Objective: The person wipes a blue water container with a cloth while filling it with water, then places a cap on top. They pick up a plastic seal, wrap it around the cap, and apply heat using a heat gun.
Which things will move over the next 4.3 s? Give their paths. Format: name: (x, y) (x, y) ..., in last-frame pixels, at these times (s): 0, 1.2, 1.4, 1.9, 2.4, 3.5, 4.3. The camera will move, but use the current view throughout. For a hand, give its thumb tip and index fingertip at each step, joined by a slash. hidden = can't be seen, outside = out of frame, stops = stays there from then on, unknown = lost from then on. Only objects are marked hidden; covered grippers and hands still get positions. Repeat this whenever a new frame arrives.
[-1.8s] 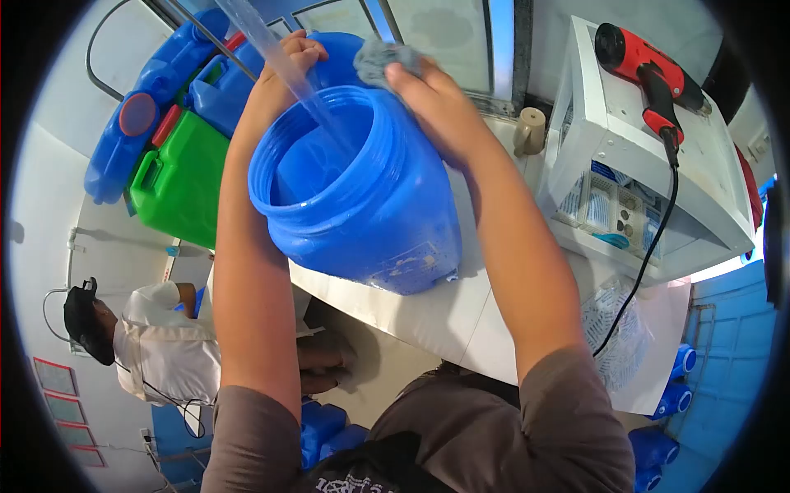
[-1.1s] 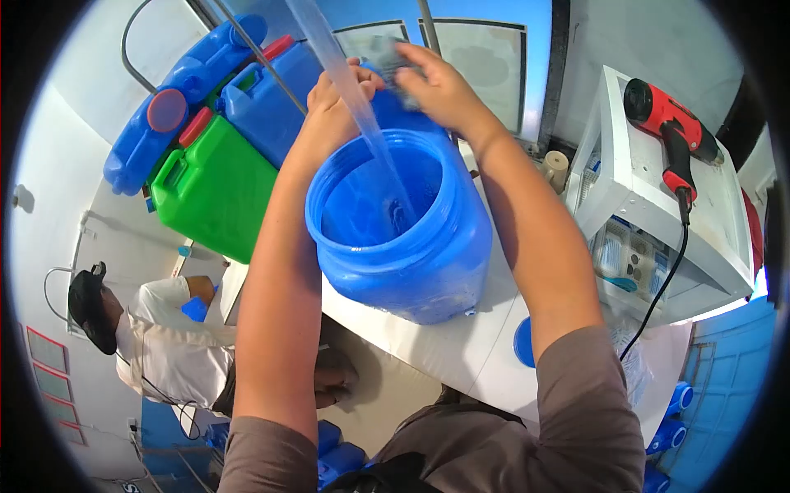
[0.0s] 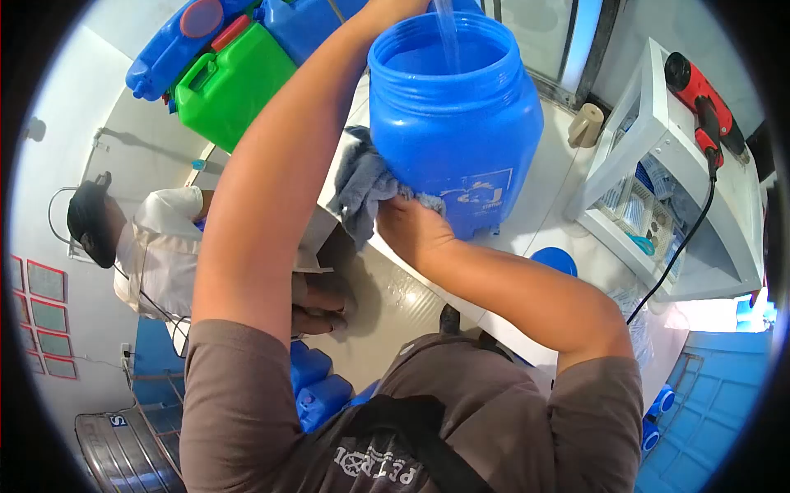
grey cloth: (365, 185) (553, 108) (528, 56) (487, 115) (470, 193) (495, 28) (511, 91)
left hand: (429, 9)/outside outside (432, 0)/outside (433, 14)/outside outside outside outside
right hand: (396, 228)/(388, 205) (556, 101)/(535, 84) (538, 52)/(518, 50) (451, 167)/(457, 139) (440, 215)/(430, 184) (497, 30)/(491, 27) (522, 110)/(521, 79)

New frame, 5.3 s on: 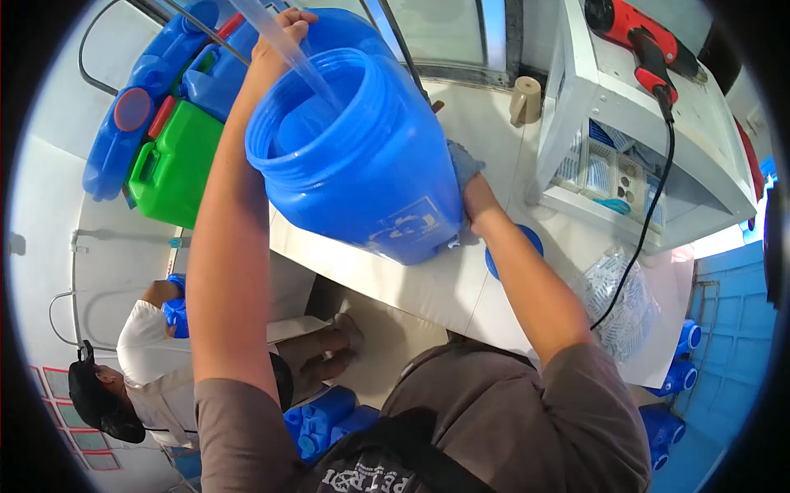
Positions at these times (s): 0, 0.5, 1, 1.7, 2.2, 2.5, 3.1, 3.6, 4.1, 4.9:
grey cloth: (463, 170) (402, 243) (290, 308) (260, 128) (277, 83) (290, 75) (279, 83) (405, 291) (467, 205) (382, 38)
left hand: (285, 22)/(297, 13) (270, 41)/(267, 21) (326, 358)/(264, 302) (271, 124)/(291, 112) (272, 77)/(280, 64) (296, 80)/(306, 58) (280, 66)/(306, 56) (375, 266)/(404, 259) (320, 302)/(320, 227) (214, 158)/(277, 115)
right hand: (452, 150)/(435, 153) (394, 271)/(366, 263) (311, 344)/(268, 295) (381, 152)/(401, 85) (392, 164)/(413, 89) (397, 169)/(418, 91) (401, 170)/(422, 93) (388, 189)/(415, 101) (455, 222)/(456, 191) (401, 49)/(380, 25)

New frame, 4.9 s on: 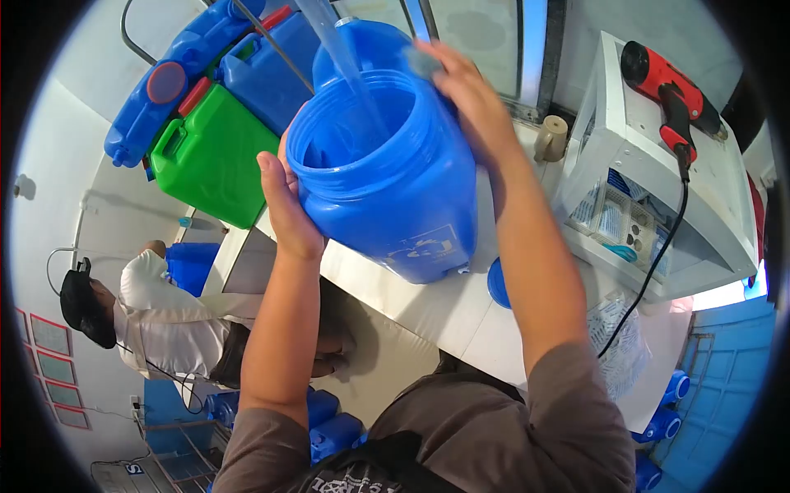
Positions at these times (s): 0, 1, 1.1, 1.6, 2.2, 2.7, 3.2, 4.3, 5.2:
grey cloth: (422, 62) (422, 267) (406, 263) (457, 135) (461, 105) (411, 33) (494, 323) (730, 190) hidden
clear plastic bag of seals: (616, 345) (616, 345) (616, 345) (616, 345) (616, 345) (616, 345) (616, 345) (616, 345) (610, 361)
right hand: (439, 75)/(422, 49) (405, 293)/(412, 259) (393, 294)/(380, 274) (447, 91)/(443, 76) (475, 127)/(459, 118) (428, 45)/(411, 47) (506, 318)/(506, 317) (742, 215)/(736, 193) (635, 360)/(640, 351)

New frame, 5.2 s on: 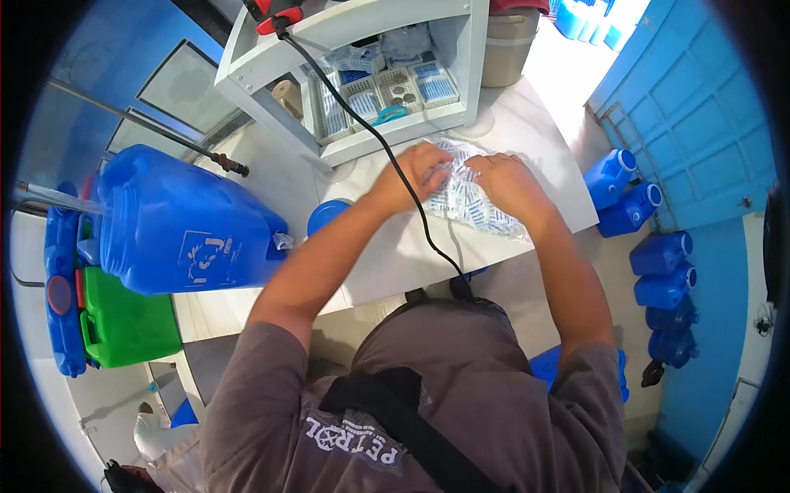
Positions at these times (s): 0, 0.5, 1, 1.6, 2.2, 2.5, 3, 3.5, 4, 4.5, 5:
small bunch of printed plastic seals: hidden hidden hidden (451, 159) (451, 153) (449, 161) (450, 162) (445, 150) (428, 143) (419, 142) (410, 145)
left hand: (445, 171)/(447, 156) (450, 198)/(453, 186) (453, 199)/(448, 178) (453, 190)/(442, 172) (451, 178)/(445, 167) (445, 186)/(430, 173) (447, 173)/(436, 154) (437, 158)/(432, 144) (428, 158)/(428, 149) (407, 147)/(407, 135) (388, 136)/(396, 136)
right hand: (479, 174)/(476, 164) (480, 173)/(471, 166) (476, 173)/(469, 164) (472, 167)/(460, 153) (469, 162)/(449, 135) (469, 174)/(446, 148) (463, 165)/(459, 150) (447, 158)/(447, 145) (431, 147)/(424, 121) (431, 137)/(426, 124) (430, 144)/(427, 129)

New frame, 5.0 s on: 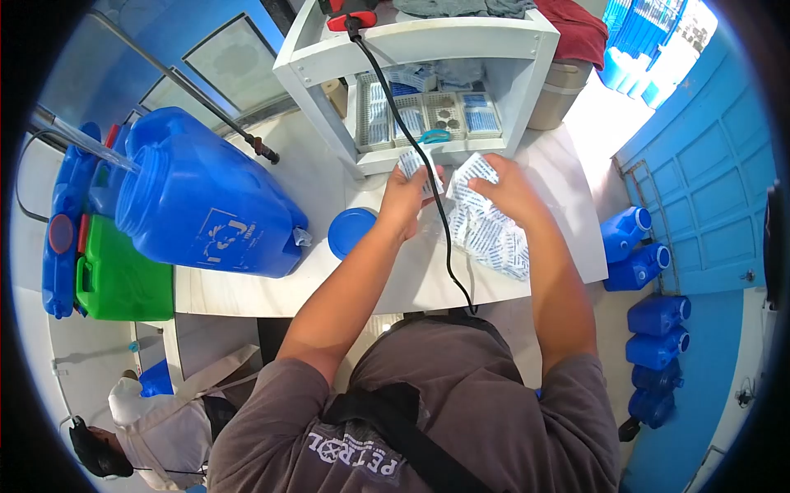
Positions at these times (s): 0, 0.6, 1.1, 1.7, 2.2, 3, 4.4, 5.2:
clear plastic bag of seals: (494, 237) (494, 237) (494, 237) (494, 237) (494, 237) (494, 237) (510, 235) (511, 235)
small bunch of printed plastic seals: (449, 173) (439, 199) (413, 112) (409, 119) (408, 117) (408, 113) (407, 121) (407, 121)
large bunch of printed plastic seals: hidden hidden hidden hidden hidden hidden (483, 196) (496, 183)
left hand: (431, 159)/(437, 160) (448, 189)/(457, 189) (421, 210)/(421, 197) (369, 264)/(369, 242) (390, 162)/(386, 142) (408, 144)/(405, 127) (477, 212)/(469, 189) (482, 206)/(473, 187)
right hand: (469, 175)/(468, 160) (449, 181)/(434, 152) (412, 99)/(411, 91) (415, 124)/(412, 110) (411, 122)/(412, 108) (418, 120)/(415, 113) (495, 210)/(484, 193) (503, 194)/(492, 173)

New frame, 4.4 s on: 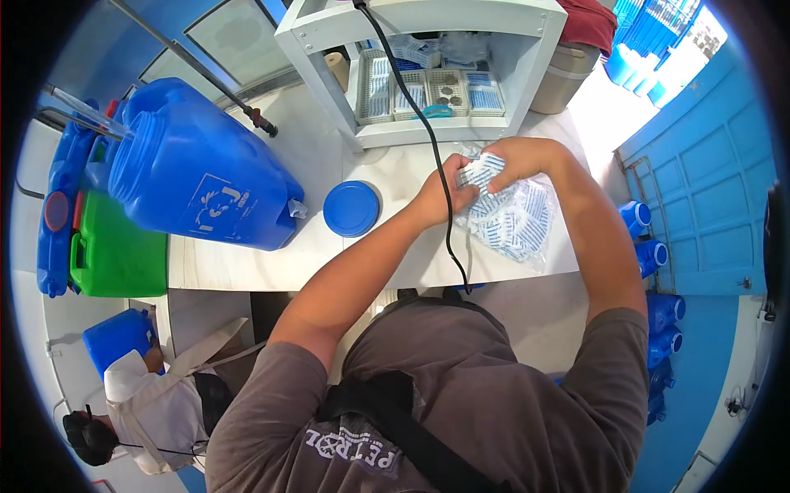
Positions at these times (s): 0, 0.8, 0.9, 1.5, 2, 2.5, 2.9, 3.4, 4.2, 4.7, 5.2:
clear plastic bag of seals: (509, 216) (510, 216) (514, 218) (494, 202) stops
large bunch of printed plastic seals: (484, 173) (497, 161) (505, 152) (465, 203) (345, 244) (325, 226) (323, 221) (326, 193) (346, 197) (334, 189) (341, 195)
left hand: (477, 188)/(469, 166) (482, 184)/(473, 164) (482, 185)/(474, 164) (359, 208)/(409, 172) (268, 256)/(341, 209) (283, 218)/(336, 193) (320, 210)/(350, 201) (331, 205)/(334, 183) (340, 193)/(348, 176) (342, 188)/(336, 171) (346, 191)/(334, 177)
right hand: (495, 187)/(485, 170) (504, 171)/(493, 151) (512, 157)/(503, 139) (483, 191)/(467, 163) (350, 221)/(350, 199) (326, 224)/(333, 184) (326, 228)/(327, 179) (342, 176)/(346, 165) (364, 177)/(372, 174) (384, 156)/(380, 154) (365, 176)/(366, 171)

